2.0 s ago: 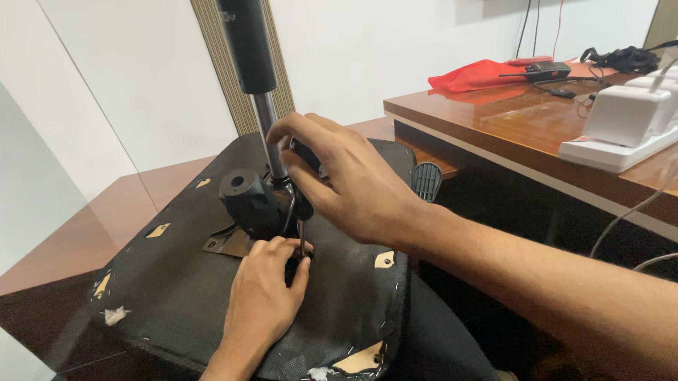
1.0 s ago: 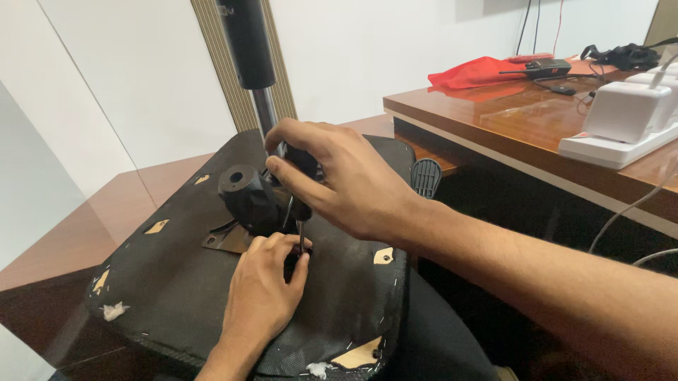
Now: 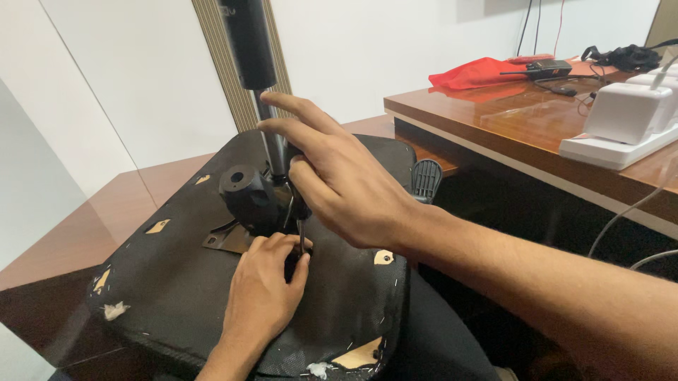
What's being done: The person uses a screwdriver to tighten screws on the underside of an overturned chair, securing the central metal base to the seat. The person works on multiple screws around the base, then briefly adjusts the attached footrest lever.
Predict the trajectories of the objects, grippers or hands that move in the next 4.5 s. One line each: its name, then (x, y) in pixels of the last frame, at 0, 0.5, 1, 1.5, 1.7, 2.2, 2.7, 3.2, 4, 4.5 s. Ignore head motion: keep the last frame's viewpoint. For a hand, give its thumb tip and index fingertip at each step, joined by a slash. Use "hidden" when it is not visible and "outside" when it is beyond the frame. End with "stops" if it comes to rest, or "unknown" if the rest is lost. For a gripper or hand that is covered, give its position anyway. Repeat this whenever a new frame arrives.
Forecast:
right hand: (299, 164)/(264, 122) (279, 160)/(282, 160) (302, 161)/(278, 136) (301, 157)/(277, 145) (299, 159)/(274, 123) (301, 163)/(283, 144) (291, 162)/(293, 160) (302, 160)/(275, 115) (303, 157)/(277, 129) (282, 158)/(288, 166)

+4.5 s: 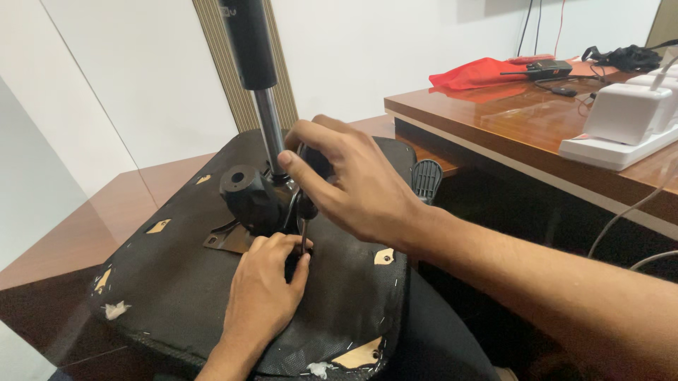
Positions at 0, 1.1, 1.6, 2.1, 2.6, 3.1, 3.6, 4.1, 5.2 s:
right hand: (283, 157)/(289, 165) (306, 152)/(279, 118) (284, 159)/(290, 163) (295, 144)/(277, 107) (310, 156)/(290, 142) (289, 159)/(281, 143) (305, 166)/(278, 155) (298, 167)/(275, 153) (286, 167)/(286, 159)

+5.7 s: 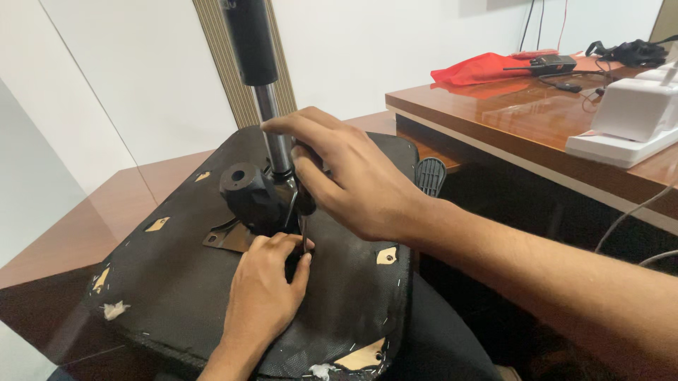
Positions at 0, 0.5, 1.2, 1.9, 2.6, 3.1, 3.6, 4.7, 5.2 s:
right hand: (304, 159)/(273, 130) (310, 150)/(293, 153) (287, 160)/(287, 158) (291, 151)/(279, 130) (305, 158)/(279, 125) (310, 148)/(283, 118) (292, 153)/(294, 160) (310, 159)/(303, 158) (290, 156)/(292, 155)

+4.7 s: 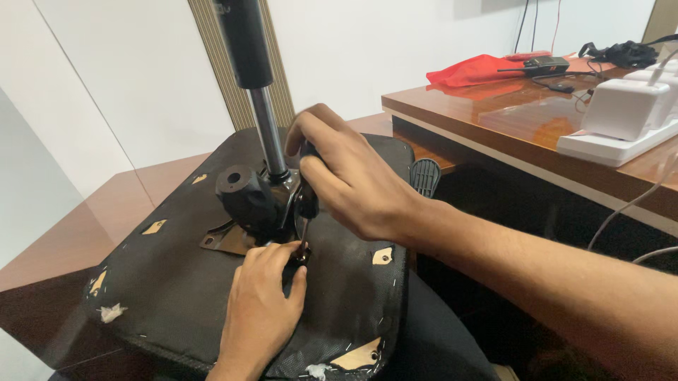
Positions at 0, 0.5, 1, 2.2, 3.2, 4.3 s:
left hand: (304, 271)/(300, 243) (304, 271)/(299, 242) (305, 270)/(298, 241) (305, 271)/(299, 240) (303, 273)/(299, 243) (296, 259)/(296, 238)
right hand: (305, 161)/(298, 160) (286, 159)/(288, 158) (300, 161)/(277, 133) (282, 167)/(283, 162) (274, 172)/(283, 169) (281, 168)/(285, 157)

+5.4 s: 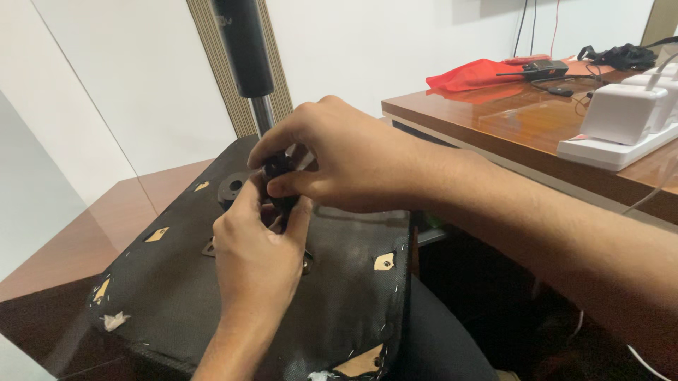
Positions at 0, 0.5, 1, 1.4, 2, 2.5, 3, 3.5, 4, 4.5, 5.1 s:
black-handled screwdriver: (282, 199) (282, 200) (290, 196) (289, 196) (294, 197) (297, 198) (309, 186) (378, 221) (359, 234) (388, 174) (412, 266)
left hand: (307, 201)/(285, 190) (310, 193)/(294, 189) (309, 197)/(278, 178) (306, 197)/(280, 174) (298, 200)/(290, 185) (308, 253)/(293, 218) (311, 279)/(305, 249) (324, 257)/(306, 235) (343, 230)/(335, 228) (279, 219)/(229, 197) (224, 237)/(190, 223)
right hand: (275, 187)/(259, 168) (269, 187)/(263, 160) (275, 176)/(265, 147) (270, 176)/(273, 149) (265, 170)/(300, 175) (288, 168)/(297, 155) (289, 162)/(307, 117) (347, 185)/(370, 175) (342, 196)/(350, 205) (377, 187)/(390, 168) (359, 245)/(384, 224)

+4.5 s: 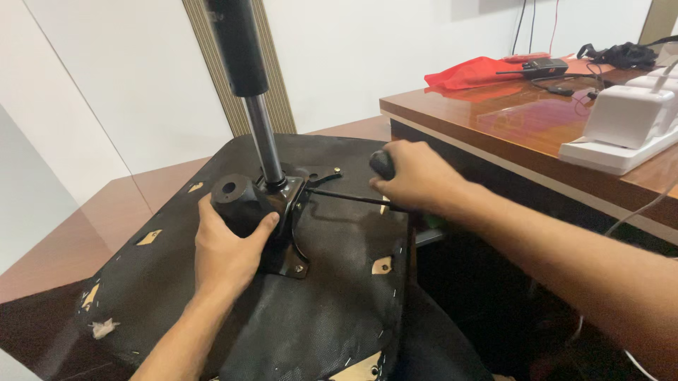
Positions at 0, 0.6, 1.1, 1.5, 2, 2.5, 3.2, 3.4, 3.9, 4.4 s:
black-handled screwdriver: (386, 173) (409, 265) (354, 208) (395, 234) (382, 215) (377, 190) (382, 181) (373, 162) (416, 185) (415, 173)
black office chair seat with gas lift: (256, 246) (257, 243) (258, 241) (257, 241) (255, 243) (265, 237) (276, 234) (270, 235) (256, 249) (262, 252)
left hand: (274, 217)/(223, 196) (219, 235)/(184, 221) (268, 236)/(245, 184) (275, 212)/(260, 188) (267, 208)/(247, 187) (282, 195)/(254, 187) (296, 198)/(262, 169) (290, 192)/(286, 164) (339, 199)/(324, 173) (341, 201)/(323, 172)
right hand: (374, 185)/(387, 166) (356, 244)/(381, 223) (330, 209)/(350, 185) (345, 186)/(366, 197) (330, 184)/(352, 191) (328, 170)/(350, 170) (330, 168)/(351, 168) (341, 147)/(357, 136) (378, 159)/(388, 152) (377, 163)/(384, 152)

